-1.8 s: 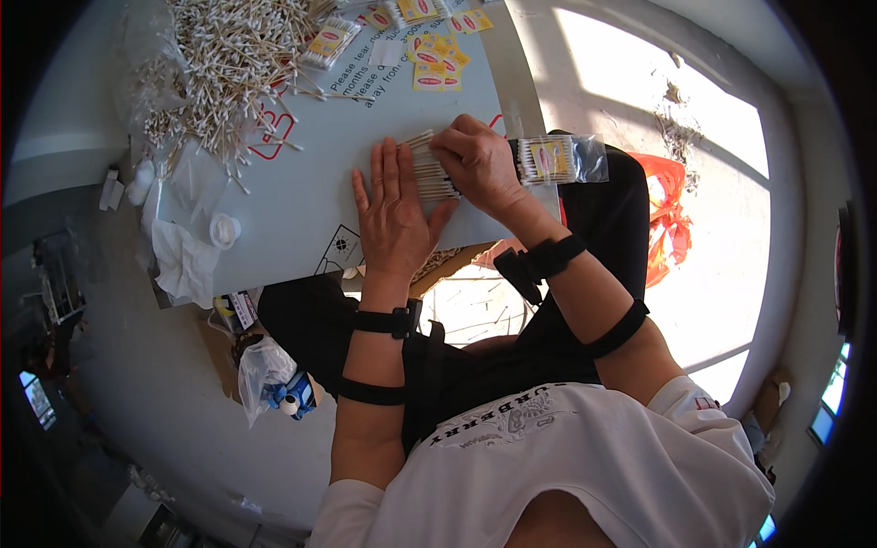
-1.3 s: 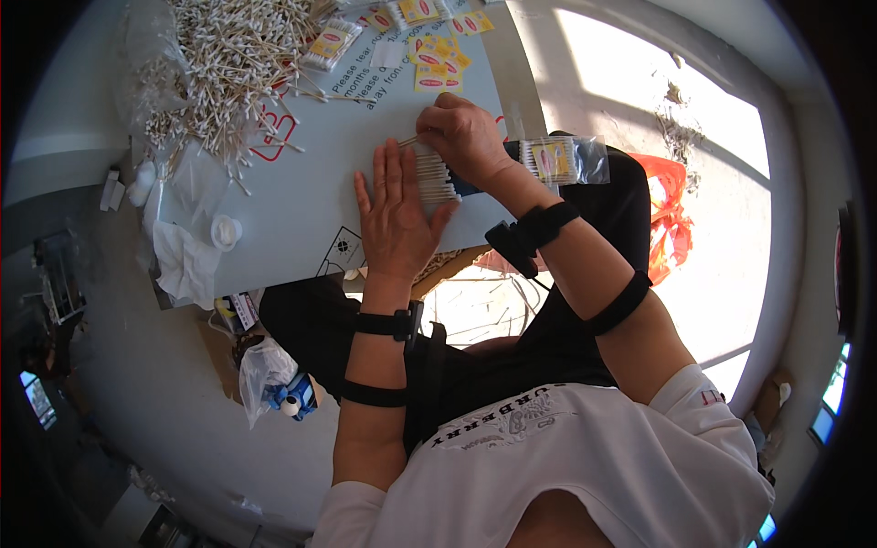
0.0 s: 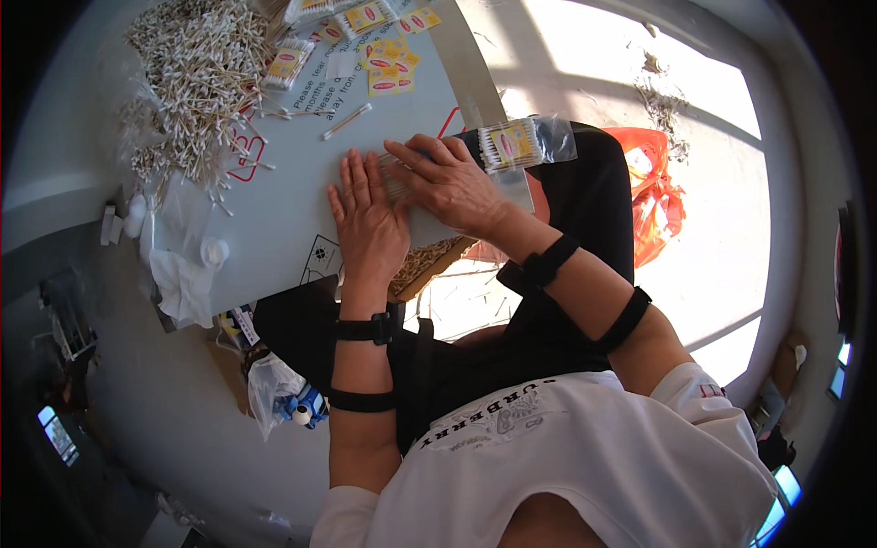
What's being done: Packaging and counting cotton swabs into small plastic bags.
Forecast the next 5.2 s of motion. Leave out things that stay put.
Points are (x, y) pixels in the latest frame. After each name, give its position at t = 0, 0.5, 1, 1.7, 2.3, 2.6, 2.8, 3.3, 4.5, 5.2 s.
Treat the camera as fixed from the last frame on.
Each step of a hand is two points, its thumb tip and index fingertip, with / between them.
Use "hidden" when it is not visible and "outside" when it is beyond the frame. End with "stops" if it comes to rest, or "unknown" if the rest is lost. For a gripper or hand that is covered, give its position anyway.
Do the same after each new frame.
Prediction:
clear plastic swab bag with yellow label: (521, 144) (521, 144) (521, 144) (521, 144) (507, 143) (499, 147) (496, 146) (497, 144) (512, 143) (510, 145)
row of wooden cotton swabs: (395, 182) (396, 184) (397, 181) (415, 174) (453, 157) (458, 156) (464, 155) (476, 149) (474, 153) (491, 152)
left hand: (404, 195)/(369, 154) (408, 202)/(372, 158) (418, 208)/(375, 159) (434, 202)/(393, 153) (468, 193)/(427, 140) (475, 192)/(435, 138) (481, 192)/(446, 137) (499, 184)/(460, 130) (453, 136)/(431, 106) (462, 134)/(438, 109)
right hand: (413, 200)/(394, 165) (418, 195)/(395, 161) (419, 206)/(396, 165) (430, 189)/(404, 151) (522, 120)/(524, 103) (511, 123)/(506, 111) (510, 124)/(506, 110) (506, 127)/(504, 113) (519, 115)/(501, 135) (522, 116)/(501, 139)

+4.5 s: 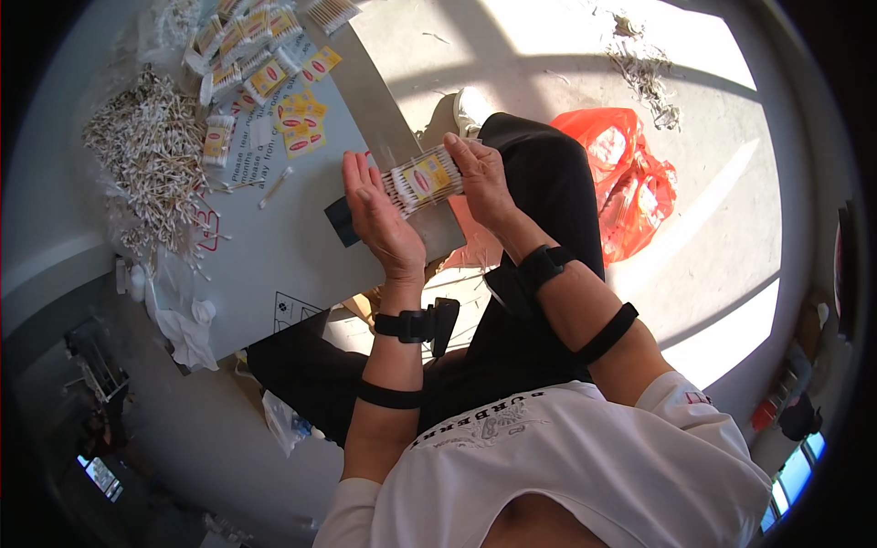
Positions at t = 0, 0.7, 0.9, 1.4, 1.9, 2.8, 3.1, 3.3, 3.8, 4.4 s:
row of wooden cotton swabs: (400, 190) (417, 185) (420, 184) (425, 178) (417, 180) (422, 181) (423, 180) (422, 183) (418, 188) (428, 180)
left hand: (360, 189)/(349, 152) (368, 186)/(356, 152) (375, 183)/(362, 150) (406, 187)/(367, 152) (434, 204)/(373, 163) (450, 210)/(381, 162) (458, 220)/(397, 162) (457, 222)/(390, 164) (456, 213)/(369, 172) (456, 221)/(395, 168)
right hand: (447, 134)/(435, 158) (449, 135)/(435, 162) (448, 136)/(436, 162) (471, 135)/(448, 170) (433, 170)/(432, 179) (435, 183)/(433, 192) (437, 191)/(435, 196) (439, 196)/(435, 195) (439, 205)/(442, 200) (439, 192)/(442, 191)

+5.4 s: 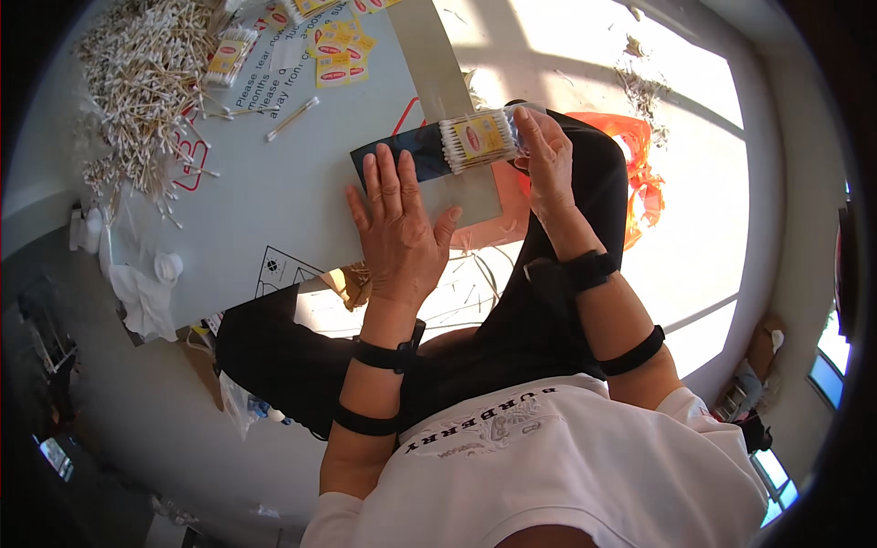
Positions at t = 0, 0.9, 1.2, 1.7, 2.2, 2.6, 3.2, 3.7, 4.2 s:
clear plastic swab bag with yellow label: (481, 138) (511, 127) (513, 127) (514, 125) (515, 126) (517, 128) (494, 136) stops
row of wooden cotton swabs: (476, 141) (503, 129) (505, 130) (506, 128) (508, 129) (509, 131) (483, 139) stops
right hand: (519, 107)/(508, 121) (532, 85)/(521, 108) (534, 86)/(528, 108) (537, 84)/(527, 108) (540, 83)/(528, 111) (541, 84)/(534, 107) (291, 103)/(290, 86) (327, 141)/(331, 129) (272, 108)/(283, 102)

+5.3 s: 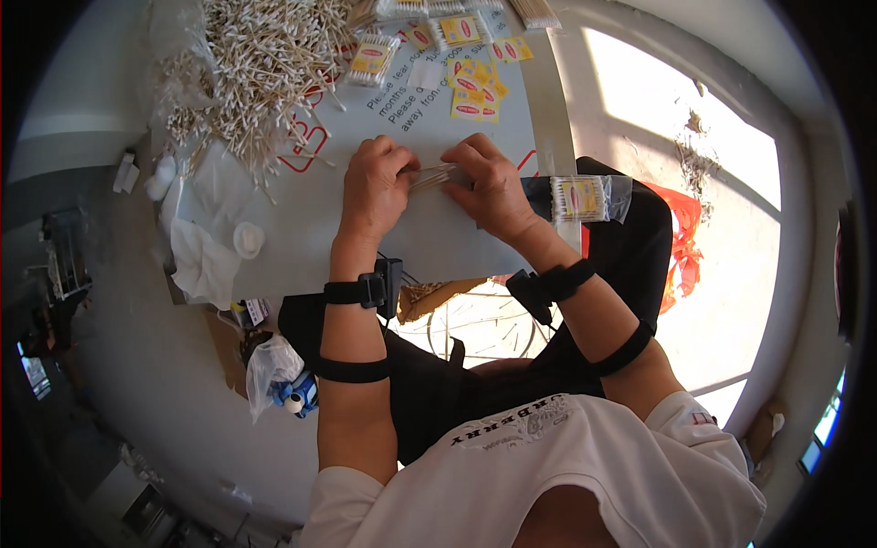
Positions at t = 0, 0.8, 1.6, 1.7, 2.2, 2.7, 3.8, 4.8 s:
left hand: (410, 174)/(412, 166) (328, 161)/(313, 161) (378, 146)/(374, 140) (374, 140)/(367, 136) (350, 135)/(343, 137) (384, 167)/(379, 160) (433, 227)/(408, 176) (442, 231)/(408, 182)
right hand: (451, 185)/(447, 162) (445, 186)/(447, 170) (453, 188)/(450, 164) (456, 185)/(454, 163) (459, 182)/(458, 166) (449, 191)/(445, 175) (455, 201)/(451, 190) (448, 197)/(445, 183)

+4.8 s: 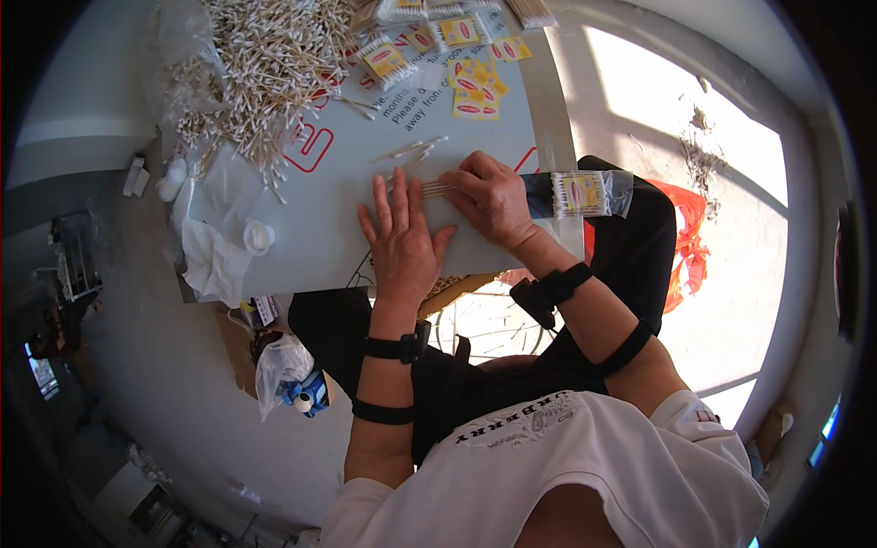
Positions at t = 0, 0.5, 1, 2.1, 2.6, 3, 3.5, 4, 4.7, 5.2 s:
left hand: (448, 229)/(414, 181) (382, 182)/(377, 153) (364, 144)/(364, 131) (362, 108)/(348, 120) (388, 166)/(386, 163) (448, 198)/(420, 150) (323, 104)/(316, 112) (320, 123)/(317, 114) (326, 123)/(315, 123) (388, 152)/(384, 147)
right hand: (453, 195)/(449, 181) (450, 167)/(448, 144) (451, 164)/(449, 148) (443, 157)/(445, 150) (448, 165)/(442, 157) (463, 156)/(458, 138) (460, 160)/(459, 145) (461, 160)/(458, 146) (462, 163)/(459, 149) (455, 155)/(446, 137)

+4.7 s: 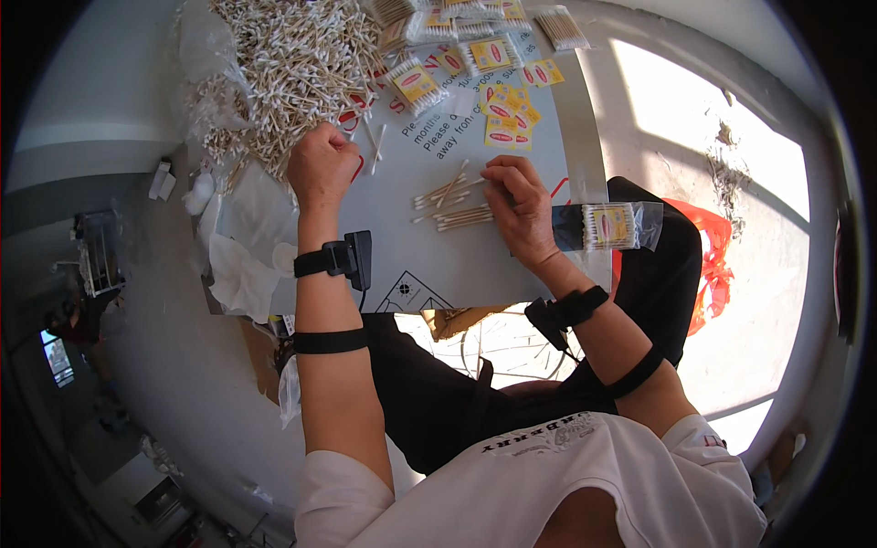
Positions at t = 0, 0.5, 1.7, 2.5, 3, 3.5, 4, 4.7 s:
small bunch of wooden cotton swabs: (460, 212) (460, 212) (464, 221) (489, 214) (484, 228) stops
left hand: (352, 145)/(340, 145) (415, 176)/(411, 171) (430, 203)/(400, 166) (491, 227)/(458, 178) (467, 221)/(437, 178) (464, 222)/(444, 180) unknown
right hand: (490, 190)/(487, 176) (483, 182)/(474, 165) (510, 183)/(500, 157) (527, 175)/(515, 154) (521, 202)/(512, 175) (506, 204)/(506, 182) (505, 236)/(506, 230) (493, 239)/(490, 202)

